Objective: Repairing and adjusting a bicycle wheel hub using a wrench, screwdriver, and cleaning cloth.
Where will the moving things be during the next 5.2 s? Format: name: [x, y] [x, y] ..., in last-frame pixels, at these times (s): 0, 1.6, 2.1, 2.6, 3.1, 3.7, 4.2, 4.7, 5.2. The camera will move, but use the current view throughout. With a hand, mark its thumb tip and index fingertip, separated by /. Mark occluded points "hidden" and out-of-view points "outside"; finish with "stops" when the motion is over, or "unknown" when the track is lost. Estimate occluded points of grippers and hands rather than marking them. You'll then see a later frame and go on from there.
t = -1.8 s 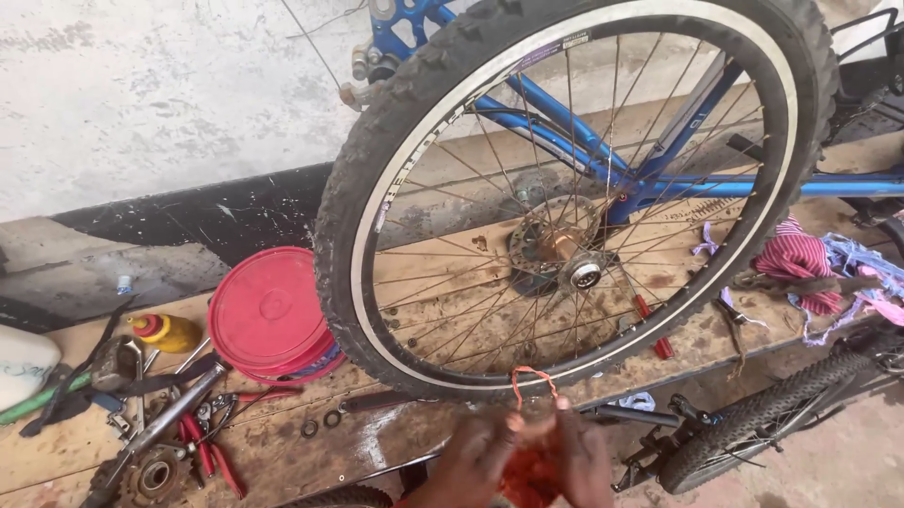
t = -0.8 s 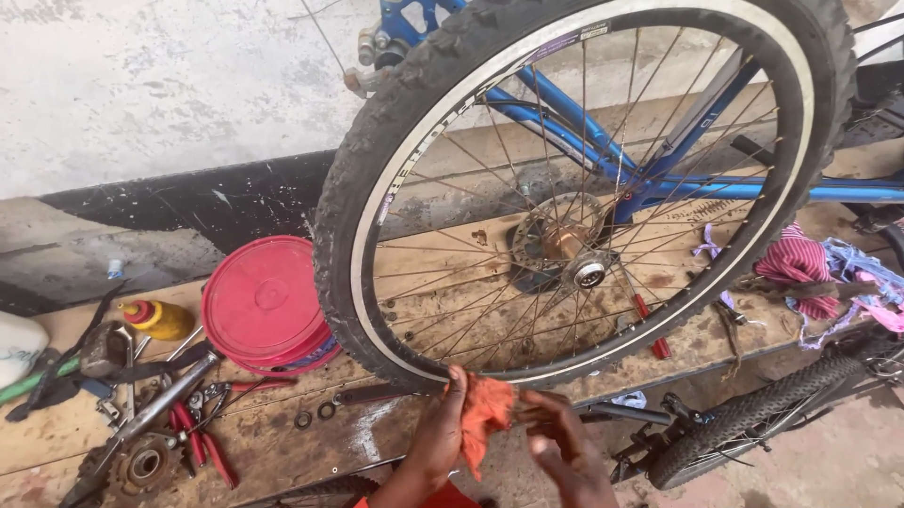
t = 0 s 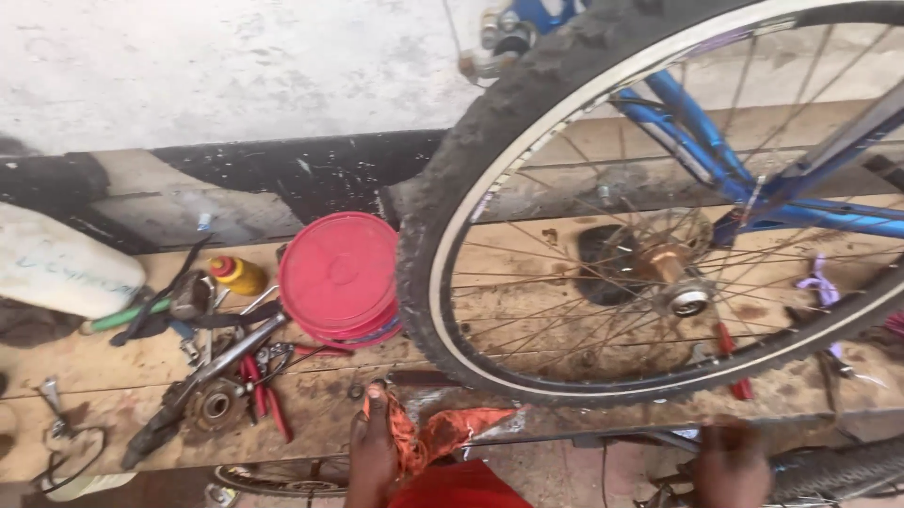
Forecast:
orange cleaning cloth: [424, 430] [444, 415] stops
red-handled screwdriver: [726, 343] outside [862, 439] [819, 425] [778, 411] [810, 411] [884, 397] [860, 432] [863, 460]
left hand: [374, 388]/[391, 431] [437, 366]/[441, 380] [644, 326]/[712, 332] [652, 325]/[727, 322] [663, 327]/[721, 323] [671, 326]/[721, 322] [669, 326]/[720, 319] [668, 327]/[722, 320] [666, 329]/[715, 320]
right hand: [710, 421]/[722, 429] outside outside unknown

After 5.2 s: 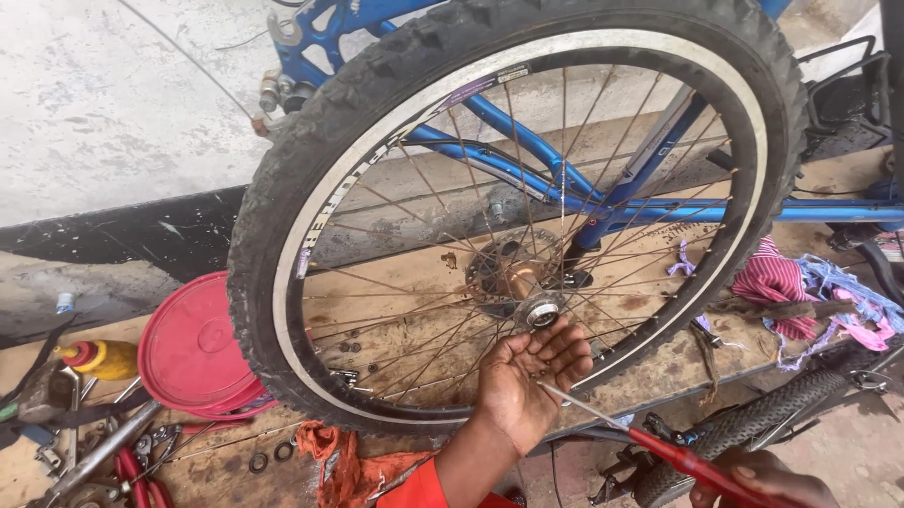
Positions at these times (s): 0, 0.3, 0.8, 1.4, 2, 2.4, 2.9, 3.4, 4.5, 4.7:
red-handled screwdriver: [653, 443] [667, 428] [750, 449] [638, 408] [653, 390] [660, 409] [633, 454] [698, 454] [642, 393] [646, 408]
small ball bearings: hidden hidden hidden [543, 373] [539, 374] [535, 373] hidden hidden [524, 376] [525, 375]
right hand: outside/[730, 463] [773, 451]/[741, 448] [880, 473]/[806, 483] [691, 499]/[703, 457] [735, 438]/[726, 423] [757, 446]/[736, 433] outside/[706, 481] [796, 484]/[740, 505] [720, 428]/[707, 425] [732, 441]/[713, 434]

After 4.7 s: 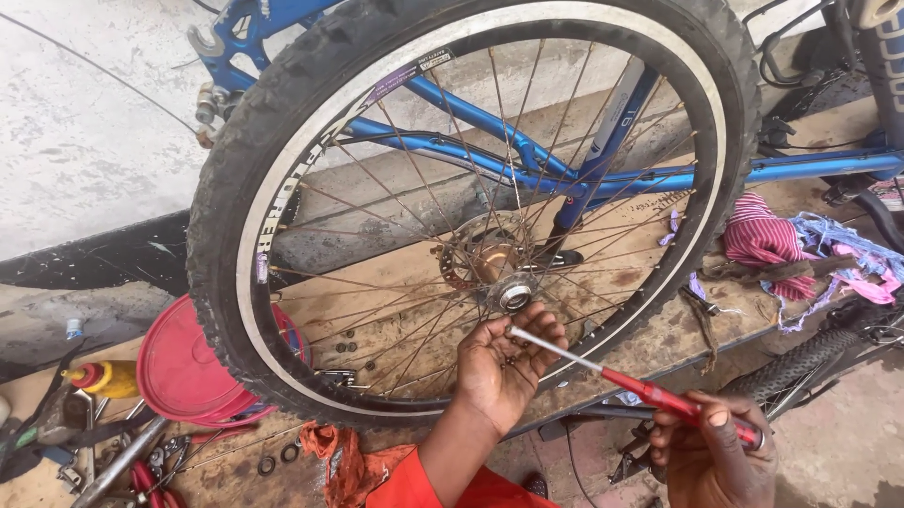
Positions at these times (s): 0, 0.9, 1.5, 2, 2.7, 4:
red-handled screwdriver: [629, 384] [632, 416] [636, 421] [637, 421] [589, 355] [590, 362]
left hand: [508, 319]/[542, 308] [509, 320]/[521, 328] [522, 315]/[521, 344] [525, 310]/[523, 352] [522, 323]/[521, 359] [524, 333]/[528, 348]
right hand: [714, 409]/[697, 403] [714, 493]/[715, 441] [720, 468]/[696, 452] [724, 463]/[699, 453] [598, 409]/[631, 380] [636, 402]/[653, 415]

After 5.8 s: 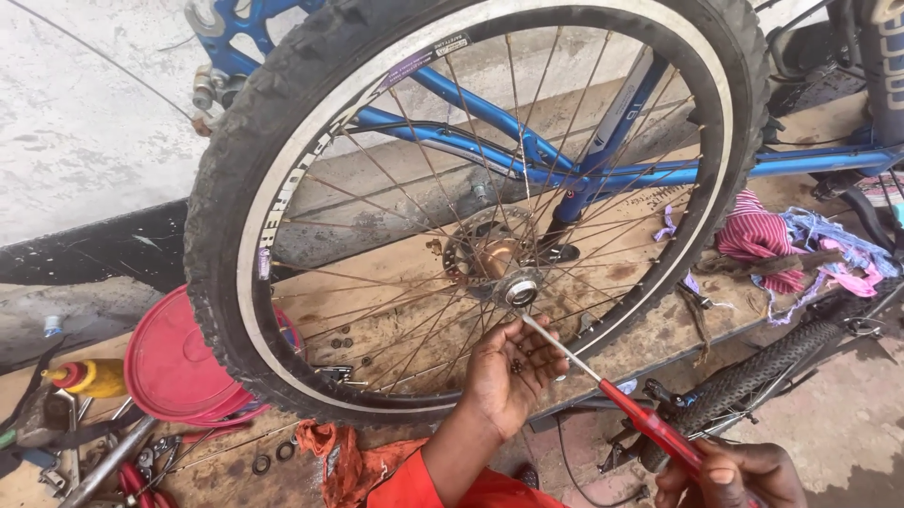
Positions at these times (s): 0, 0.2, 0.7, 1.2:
red-handled screwdriver: [623, 402] [651, 403] [639, 414] [651, 407]
left hand: [520, 324]/[544, 325] [517, 319]/[548, 321] [518, 315]/[527, 334] [513, 319]/[522, 347]
right hand: [718, 459]/[703, 453] [780, 428]/[724, 444] [754, 443]/[714, 448] [748, 464]/[715, 462]

